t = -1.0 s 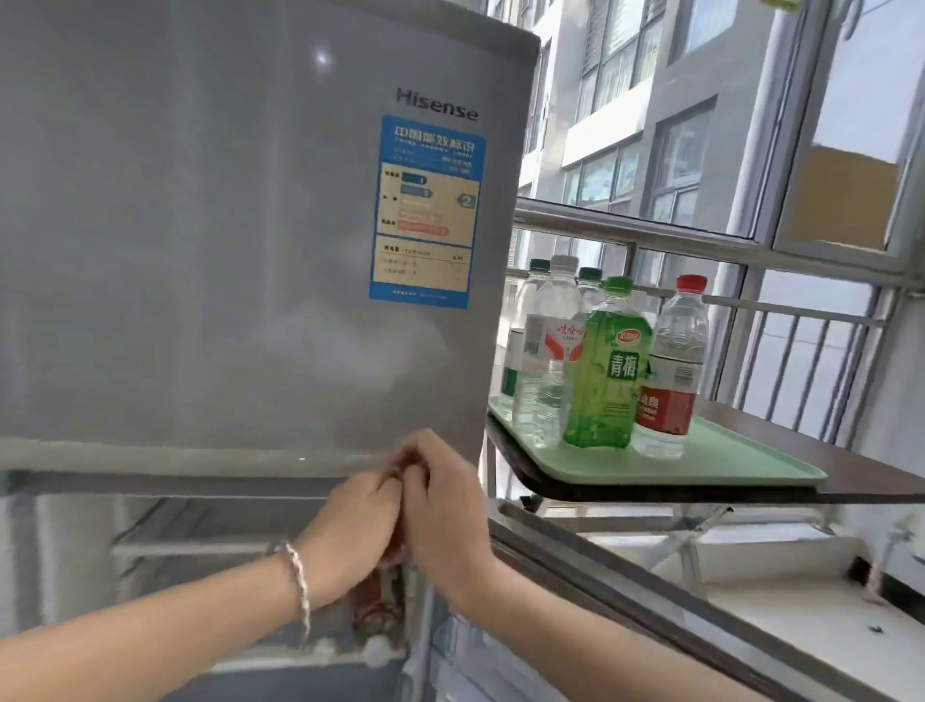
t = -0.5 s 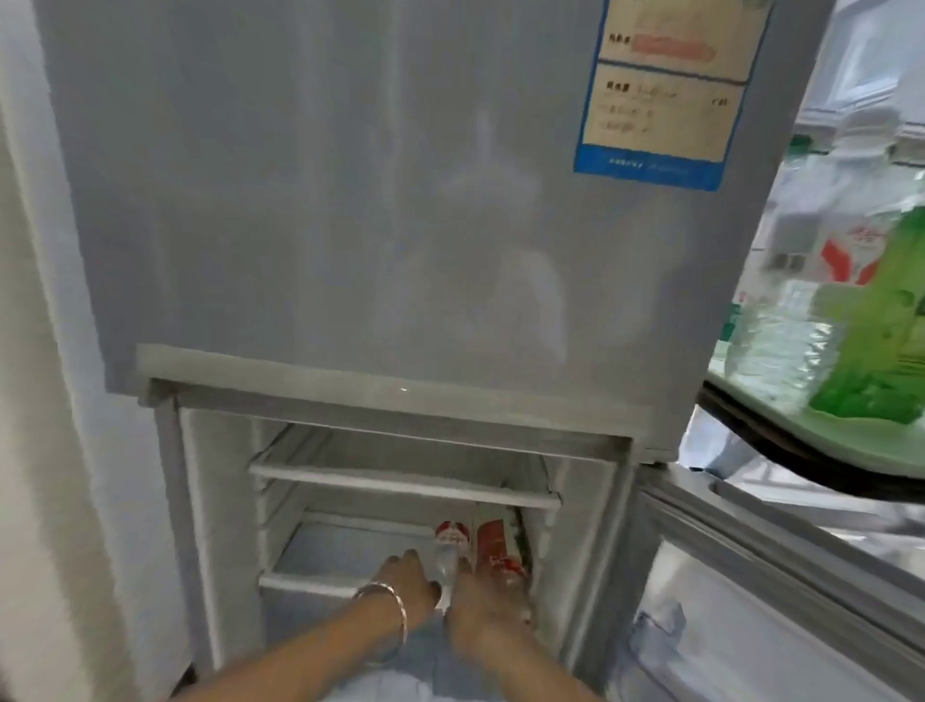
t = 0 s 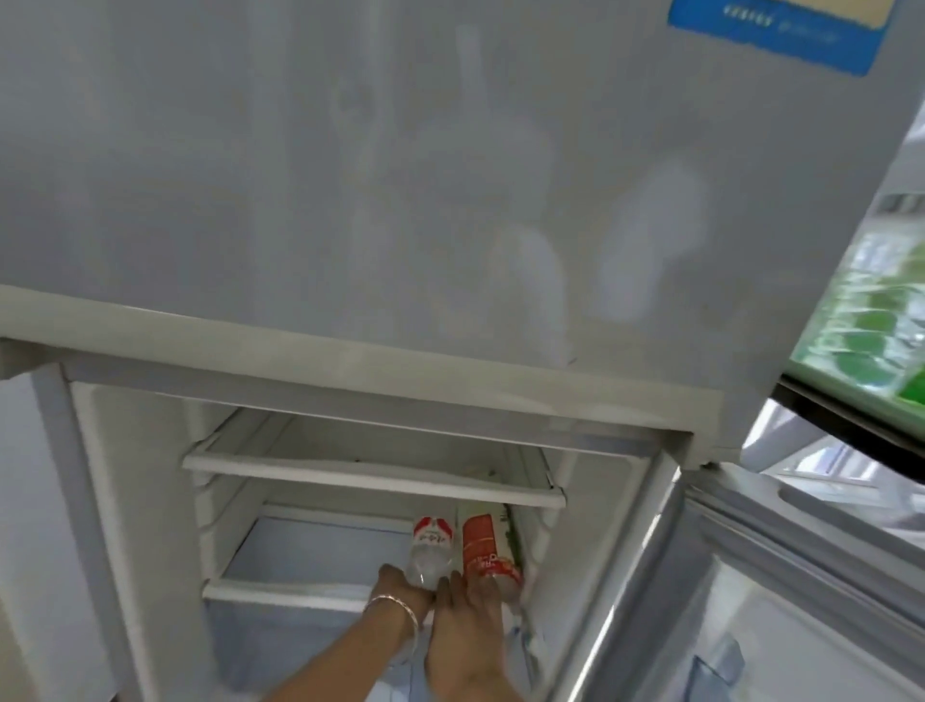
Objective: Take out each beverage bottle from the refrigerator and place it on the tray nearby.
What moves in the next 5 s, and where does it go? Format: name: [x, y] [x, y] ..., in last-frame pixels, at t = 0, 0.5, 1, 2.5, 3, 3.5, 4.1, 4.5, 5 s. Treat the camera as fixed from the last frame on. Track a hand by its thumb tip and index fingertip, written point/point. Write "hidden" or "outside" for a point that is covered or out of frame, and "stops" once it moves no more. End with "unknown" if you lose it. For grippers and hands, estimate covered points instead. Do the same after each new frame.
clear water bottle with white cap and red-white label: [429, 554] [387, 594] [653, 626] outside stops
large green grape tea bottle with cream and red label: [488, 547] [488, 547] [488, 547] [488, 547] [488, 547] [479, 547] [423, 573] outside outside
left hand: [448, 597]/[408, 588] [408, 521]/[394, 505] [908, 415]/[811, 365] outside [394, 622]/[415, 600] [398, 625]/[415, 607] [441, 660]/[438, 551] outside/[639, 590] unknown
right hand: [419, 679]/[456, 604] [396, 661]/[433, 532] [614, 687]/[572, 550] outside [455, 647]/[465, 607] [479, 656]/[472, 594] [429, 589]/[433, 553] [603, 444]/[622, 344] unknown

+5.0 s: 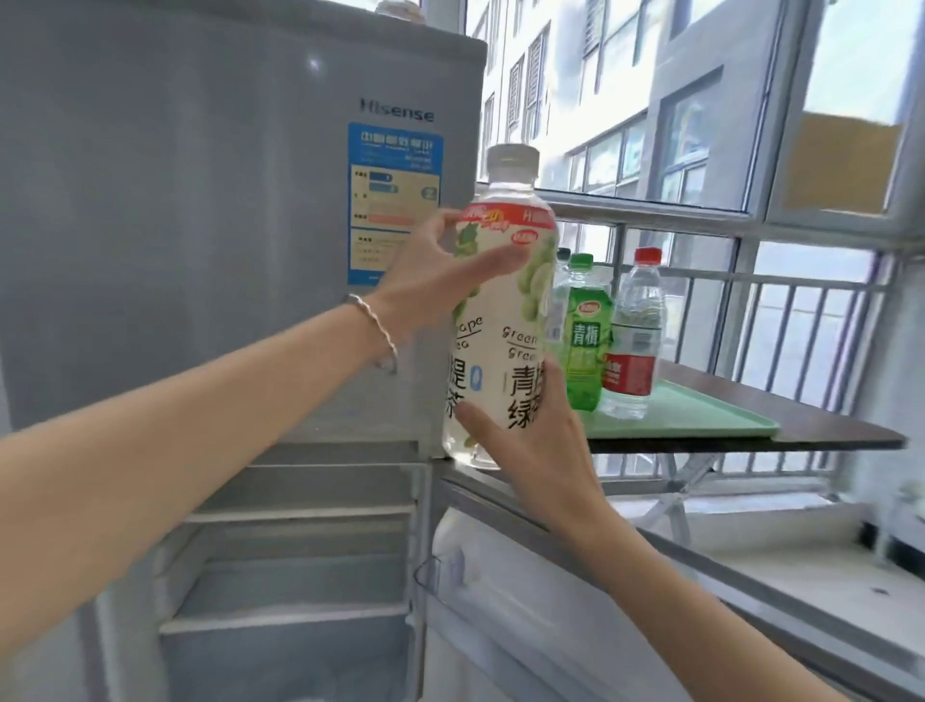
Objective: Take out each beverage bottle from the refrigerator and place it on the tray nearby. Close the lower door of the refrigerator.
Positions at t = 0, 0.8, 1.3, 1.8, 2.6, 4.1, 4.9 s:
large green grape tea bottle with cream and red label: [500, 318] [614, 322] [600, 329] stops
gray lower refrigerator door: [607, 622] [607, 622] [607, 622] [642, 672] outside [301, 597] [297, 621]
left hand: [528, 262]/[485, 231] [624, 342]/[622, 237] [598, 360]/[627, 281] [547, 536]/[547, 479] [480, 526]/[517, 492] [154, 593]/[171, 493] [151, 558]/[173, 457]
right hand: [457, 410]/[513, 348] [566, 381]/[617, 349] [564, 395]/[614, 356] [550, 614]/[561, 496] [526, 590]/[535, 538] [225, 593]/[275, 494] [248, 564]/[268, 463]

